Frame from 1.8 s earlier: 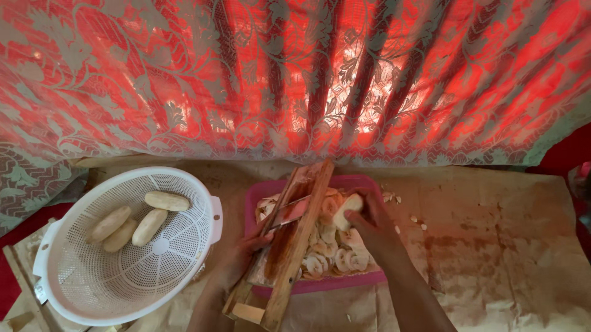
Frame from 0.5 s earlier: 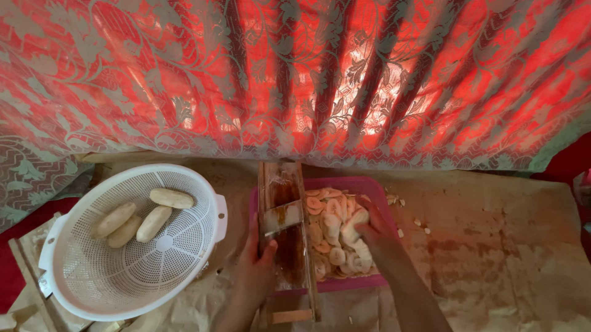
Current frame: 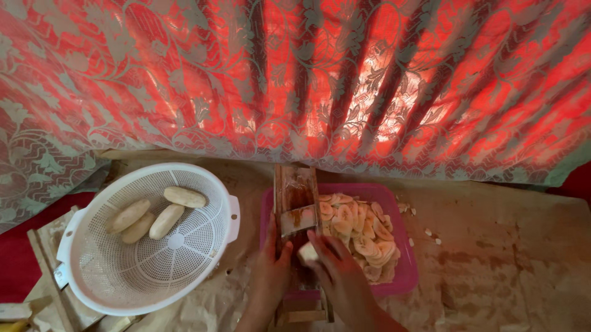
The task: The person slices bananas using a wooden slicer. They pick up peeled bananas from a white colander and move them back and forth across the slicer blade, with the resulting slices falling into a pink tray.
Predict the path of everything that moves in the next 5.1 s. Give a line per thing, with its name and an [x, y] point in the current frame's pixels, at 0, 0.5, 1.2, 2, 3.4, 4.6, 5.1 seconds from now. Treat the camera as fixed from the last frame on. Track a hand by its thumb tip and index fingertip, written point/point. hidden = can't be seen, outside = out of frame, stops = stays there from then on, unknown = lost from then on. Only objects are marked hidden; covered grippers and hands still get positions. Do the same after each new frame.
wooden slicer: [301, 242] [301, 241] [300, 241] [298, 243] [287, 248] stops
peeled banana: [309, 253] [310, 252] [309, 248] [301, 193] [290, 206] [290, 219] [285, 195]
left hand: [290, 242]/[271, 213] [290, 243]/[271, 214] [288, 246]/[269, 218] [288, 244]/[269, 213] [277, 250]/[255, 223] stops
right hand: [312, 263]/[310, 230] [311, 262]/[313, 237] [312, 257]/[313, 229] [298, 199]/[304, 178] [290, 210]/[293, 187] [293, 229]/[293, 206] [283, 200]/[287, 180]

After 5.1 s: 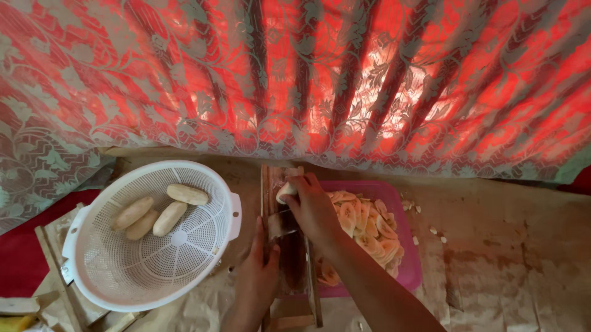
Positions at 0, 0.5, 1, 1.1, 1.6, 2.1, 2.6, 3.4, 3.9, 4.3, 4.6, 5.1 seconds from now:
peeled banana: [287, 193] [296, 238] [301, 265] [294, 230] [302, 262] [298, 265] [294, 247] [290, 227] [295, 256] [294, 228] [293, 213] [293, 228]
right hand: [284, 198]/[289, 178] [299, 250]/[301, 229] [300, 274]/[302, 252] [298, 242]/[298, 217] [299, 270]/[305, 254] [295, 275]/[297, 258] [299, 261]/[298, 242] [297, 237]/[293, 222] [300, 262]/[296, 244] [298, 238]/[295, 220] [296, 218]/[295, 200] [297, 237]/[292, 215]

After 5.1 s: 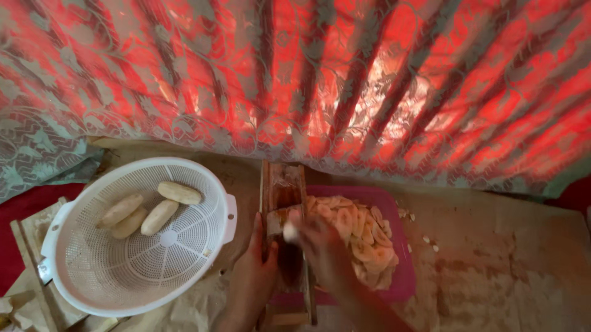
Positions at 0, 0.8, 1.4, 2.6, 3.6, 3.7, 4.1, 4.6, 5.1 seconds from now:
wooden slicer: [286, 243] [283, 246] [302, 215] [313, 236] [316, 240] stops
peeled banana: [291, 231] [295, 259] [313, 239] [315, 243] [314, 220] [314, 205] [318, 214] stops
left hand: [275, 245]/[254, 214] [271, 246]/[254, 215] [289, 226]/[269, 193] [301, 239]/[287, 212] [305, 242]/[293, 216] stops
right hand: [295, 241]/[290, 219] [301, 257]/[300, 245] [316, 250]/[318, 232] [317, 254]/[314, 234] [320, 230]/[315, 215] [319, 212]/[314, 198] [323, 227]/[320, 213] [355, 231]/[359, 228] [320, 300]/[316, 258]

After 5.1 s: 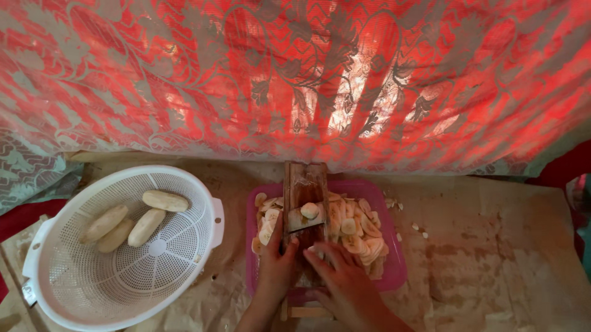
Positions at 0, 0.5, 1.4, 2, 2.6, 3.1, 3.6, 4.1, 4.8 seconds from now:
peeled banana: [309, 210] [309, 210] [317, 243] [318, 251] [310, 227] [307, 229] [307, 232] [317, 239] [320, 211]
right hand: [313, 294]/[307, 253] [318, 298]/[312, 281] [317, 253]/[318, 234] [321, 259]/[320, 241] [315, 234]/[316, 214] [326, 240]/[320, 228] [323, 236]/[319, 217] [315, 249]/[318, 229] [320, 215]/[323, 196]

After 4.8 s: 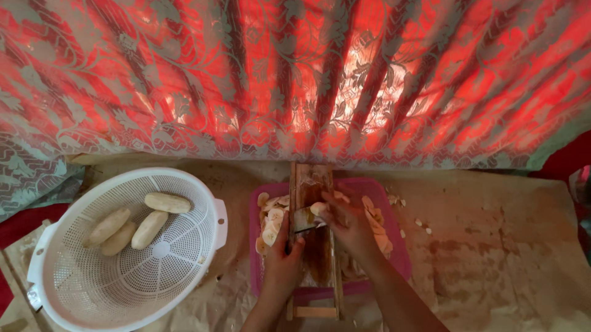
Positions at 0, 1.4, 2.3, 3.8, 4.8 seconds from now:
peeled banana: [319, 209] [315, 224] [308, 234] stops
left hand: [300, 243]/[287, 218] [298, 237]/[285, 211] [293, 241]/[275, 212] stops
right hand: [320, 214]/[322, 194] [316, 231]/[316, 217] [307, 237]/[308, 224] [310, 240]/[312, 225] [308, 245]/[305, 230]

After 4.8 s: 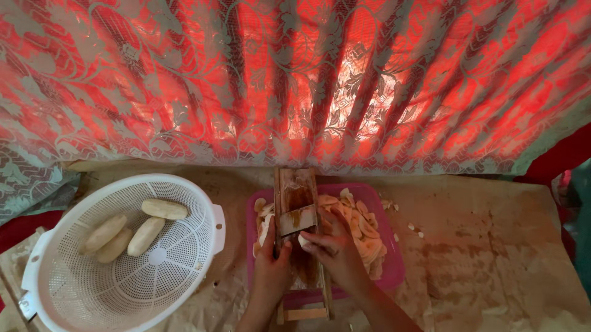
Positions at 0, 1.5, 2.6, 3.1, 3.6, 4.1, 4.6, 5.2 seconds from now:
peeled banana: [305, 239] [308, 217] [308, 242] [308, 222] hidden hidden hidden hidden
peeled banana: [146, 236] [146, 236] [146, 236] [146, 236] [146, 236] [144, 232] [248, 189] [316, 252]
right hand: [306, 248]/[303, 233] [307, 224]/[306, 217] [309, 245]/[307, 238] [306, 223]/[308, 216] [320, 159]/[314, 154] [143, 236]/[137, 230] [253, 191]/[249, 165] [313, 262]/[316, 238]

